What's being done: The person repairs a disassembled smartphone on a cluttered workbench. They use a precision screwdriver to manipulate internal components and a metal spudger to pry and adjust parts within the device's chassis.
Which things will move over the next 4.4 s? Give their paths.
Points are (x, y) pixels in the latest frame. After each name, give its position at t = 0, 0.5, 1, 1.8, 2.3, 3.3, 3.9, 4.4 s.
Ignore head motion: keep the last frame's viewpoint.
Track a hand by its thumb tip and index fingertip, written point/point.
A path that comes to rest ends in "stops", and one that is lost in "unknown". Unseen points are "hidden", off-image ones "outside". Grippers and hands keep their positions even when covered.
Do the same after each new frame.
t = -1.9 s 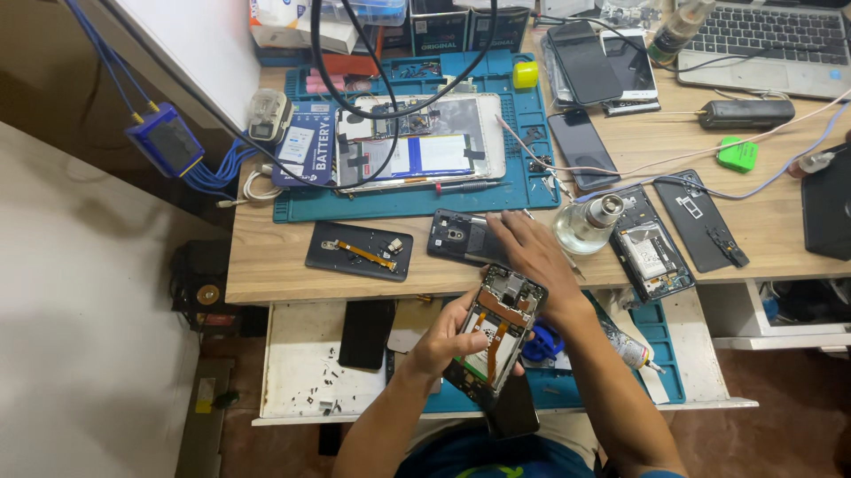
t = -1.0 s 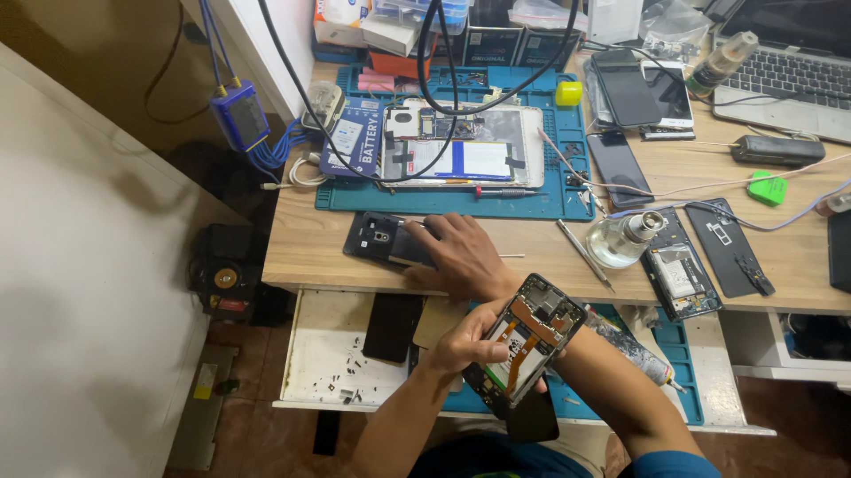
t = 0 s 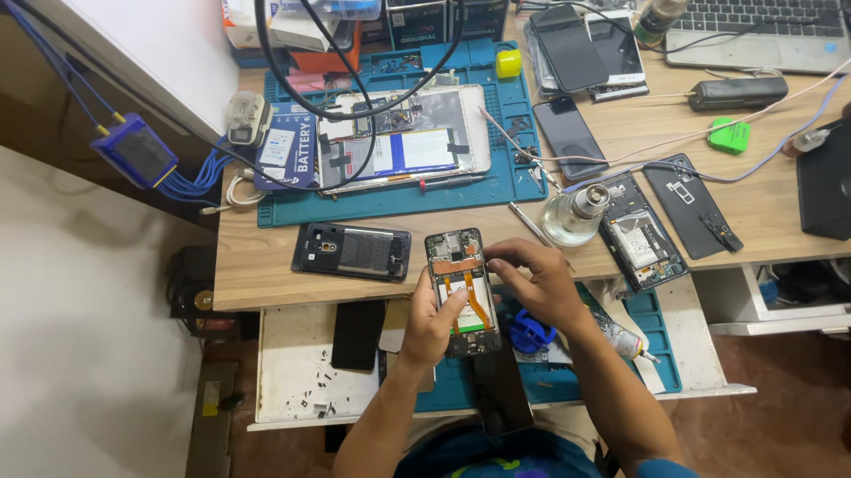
right hand: (492, 259)/(482, 249) (491, 269)/(479, 261) (487, 273)/(477, 268) (487, 276)/(481, 269) (487, 277)/(481, 268) (491, 276)/(484, 272) (492, 278)/(486, 269) (534, 243)/(536, 233)

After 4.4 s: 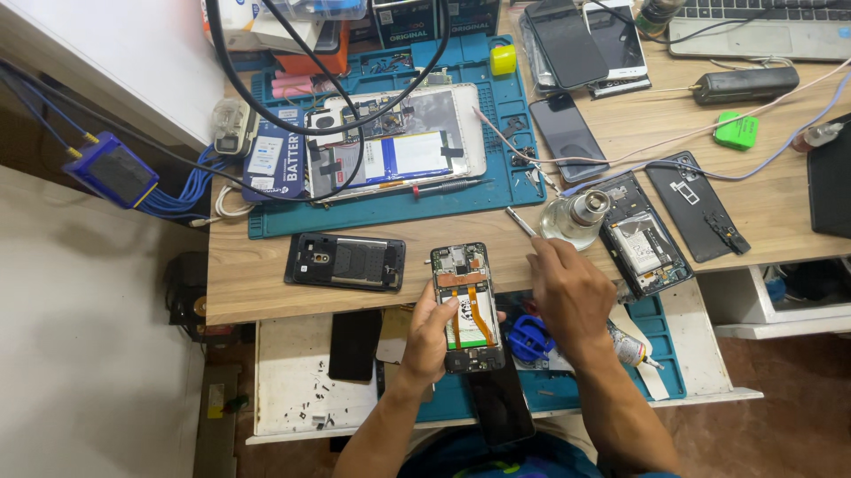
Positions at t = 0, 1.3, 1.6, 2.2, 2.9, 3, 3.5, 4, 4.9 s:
silver metal pry tool: (535, 239) (568, 269) (556, 272) (546, 276) (550, 269) (551, 269) (551, 269) (536, 273) (555, 261)
left hand: (458, 301)/(468, 279) (450, 299)/(466, 274) (454, 305)/(467, 277) (457, 307)/(469, 282) (454, 308)/(466, 280) (455, 309)/(467, 281) (450, 304)/(466, 277) (436, 300)/(447, 271) (447, 304)/(458, 285)
right hand: (531, 253)/(534, 243) (545, 266)/(552, 263) (534, 276)/(532, 267) (519, 279)/(519, 270) (527, 271)/(528, 261) (527, 270)/(528, 262) (528, 270)/(529, 262) (516, 258)/(513, 251) (528, 259)/(526, 250)

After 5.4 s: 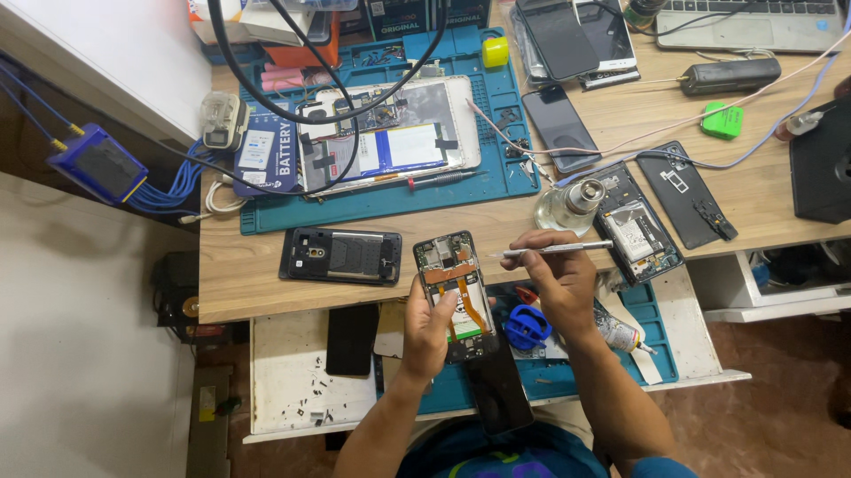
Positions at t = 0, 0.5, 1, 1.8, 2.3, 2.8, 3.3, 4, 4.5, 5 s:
left hand: (456, 298)/(460, 272) (477, 298)/(467, 280) (478, 303)/(468, 283) (465, 292)/(452, 269) (474, 300)/(461, 276) (488, 308)/(477, 278) (485, 306)/(475, 278) (477, 306)/(468, 283) (489, 310)/(480, 280) (486, 309)/(478, 281)

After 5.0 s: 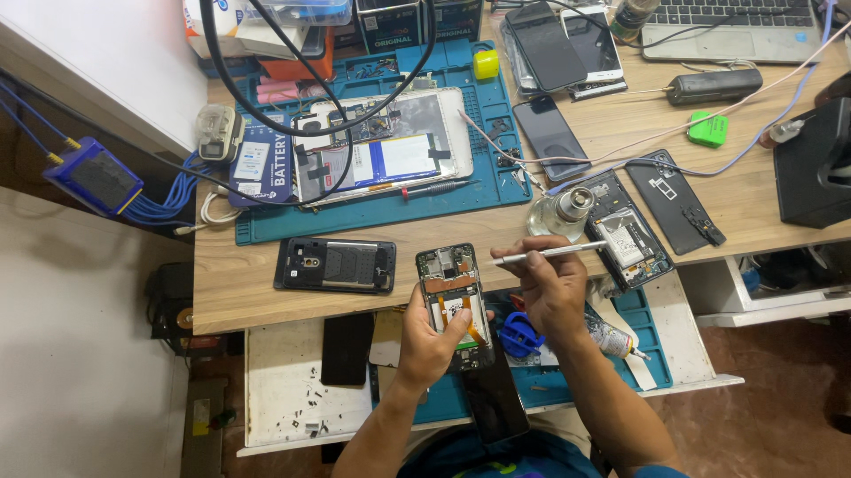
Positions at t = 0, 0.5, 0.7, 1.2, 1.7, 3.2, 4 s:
silver metal pry tool: (545, 252) (499, 279) (503, 282) (506, 281) (510, 275) (530, 278) (533, 275)
left hand: (478, 315)/(470, 288) (484, 317)/(479, 296) (479, 315)/(473, 296) (479, 314)/(473, 295) (488, 321)/(485, 301) (481, 318)/(479, 294) (482, 322)/(477, 297)
right hand: (531, 255)/(529, 245) (492, 273)/(479, 251) (491, 273)/(483, 259) (490, 269)/(484, 263) (494, 267)/(492, 270) (495, 267)/(494, 271) (493, 277)/(492, 256)

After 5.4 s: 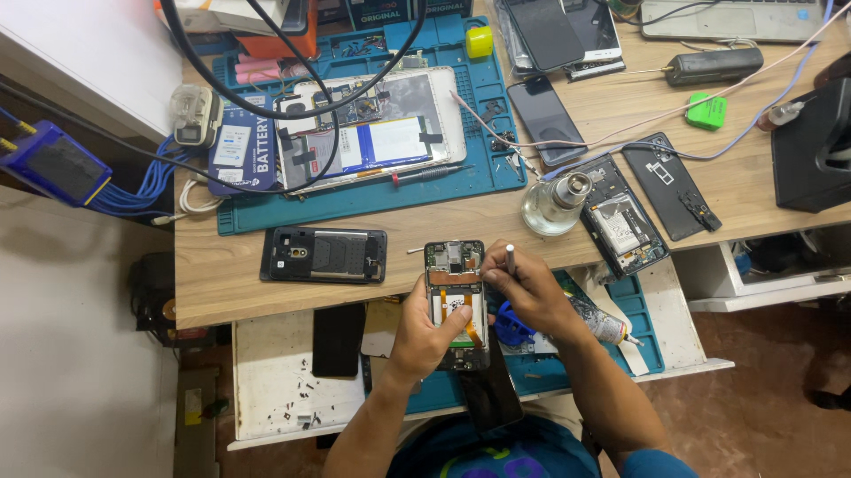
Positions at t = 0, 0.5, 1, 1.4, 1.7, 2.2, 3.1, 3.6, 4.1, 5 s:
opened smartphone with orange flex cables: (456, 304) (446, 302) (450, 303) (451, 304) (450, 304) (453, 306) (453, 301) (451, 298) (445, 295) (443, 293)
silver metal pry tool: (511, 263) (523, 255) (517, 251) (525, 252) (531, 280) (513, 304) (544, 262) (545, 264) (512, 281) (503, 282)
left hand: (478, 313)/(473, 284) (471, 308)/(465, 279) (470, 308)/(463, 274) (460, 305)/(460, 275) (455, 304)/(458, 275) (463, 307)/(461, 275) (471, 304)/(466, 277) (470, 303)/(461, 273) (456, 294)/(448, 267) (454, 291)/(447, 268)
right hand: (489, 267)/(486, 277) (491, 265)/(486, 263) (486, 261)/(482, 258) (495, 260)/(491, 246) (496, 278)/(483, 265) (495, 280)/(477, 281) (527, 259)/(506, 251) (515, 256)/(508, 254) (478, 268)/(481, 260) (474, 271)/(476, 264)

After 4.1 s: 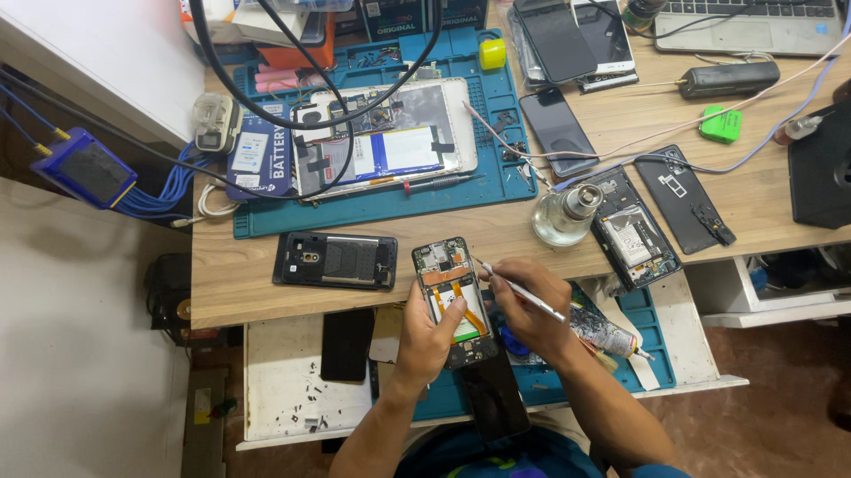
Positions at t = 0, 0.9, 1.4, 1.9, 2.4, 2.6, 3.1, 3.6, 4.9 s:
opened smartphone with orange flex cables: (453, 303) (452, 301) (451, 301) (456, 303) (457, 303) (458, 301) (459, 303) (459, 306) (474, 317)
silver metal pry tool: (520, 291) (511, 291) (515, 291) (515, 293) (510, 293) (500, 301) (523, 286) (529, 277) (567, 255)
left hand: (464, 302)/(457, 275) (462, 299)/(455, 276) (464, 299)/(457, 275) (469, 301)/(464, 279) (470, 302)/(461, 282) (471, 302)/(463, 281) (474, 302)/(467, 280) (476, 306)/(471, 286) (485, 317)/(481, 281)
right hand: (487, 277)/(490, 270) (482, 280)/(485, 273) (483, 277)/(486, 272) (484, 278)/(489, 274) (484, 277)/(488, 273) (476, 280)/(478, 278) (496, 269)/(496, 266) (498, 264)/(498, 262) (531, 257)/(532, 244)

